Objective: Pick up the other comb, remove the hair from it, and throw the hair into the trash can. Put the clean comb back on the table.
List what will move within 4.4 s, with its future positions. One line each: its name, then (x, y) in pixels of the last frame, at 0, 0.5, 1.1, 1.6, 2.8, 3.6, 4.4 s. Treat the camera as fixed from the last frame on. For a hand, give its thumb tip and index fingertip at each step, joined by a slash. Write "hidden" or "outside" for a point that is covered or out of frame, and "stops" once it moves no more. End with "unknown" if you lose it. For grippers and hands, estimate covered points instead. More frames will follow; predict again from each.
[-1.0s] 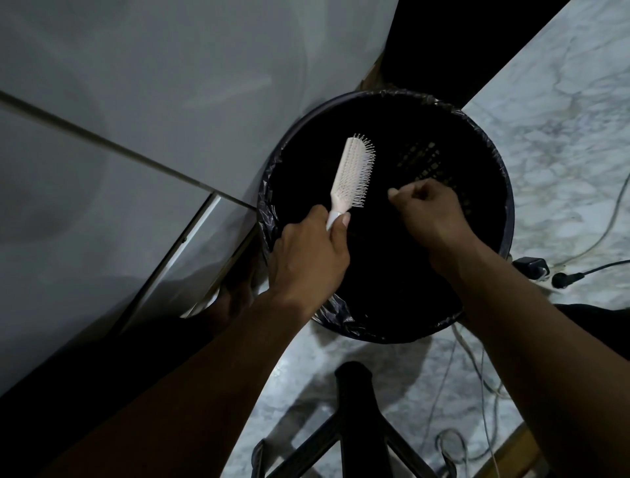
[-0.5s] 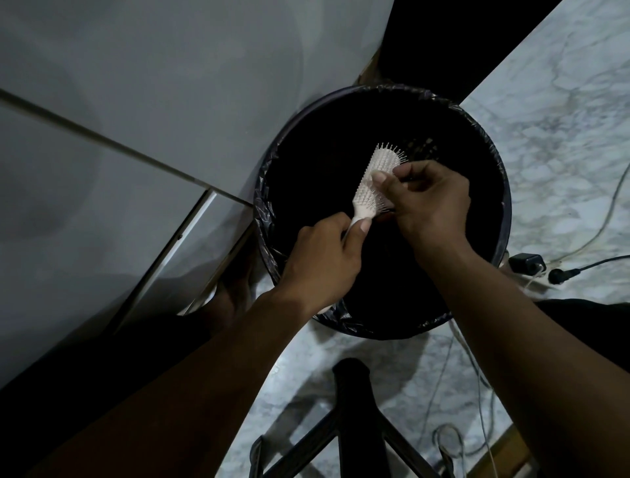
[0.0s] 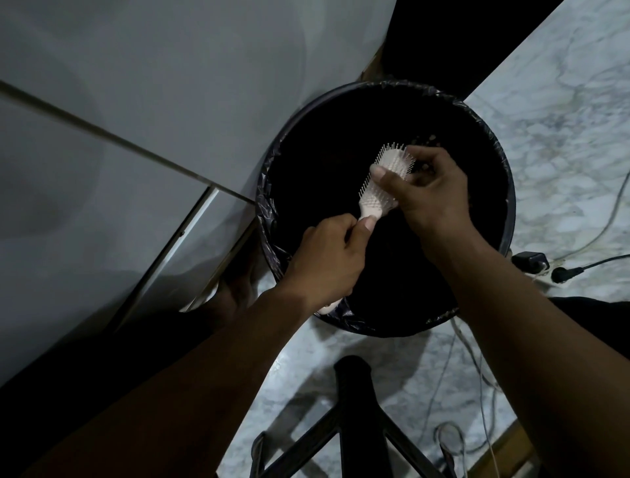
pale pink hairbrush: (371, 209) (350, 210) (361, 213) (349, 206) hidden hidden hidden
left hand: (370, 213)/(358, 245) (355, 212)/(344, 244) (361, 219)/(348, 248) (352, 209)/(335, 240) unknown
right hand: (374, 166)/(402, 149) (371, 170)/(389, 167) (363, 173)/(391, 177) (406, 169)/(403, 187) unknown

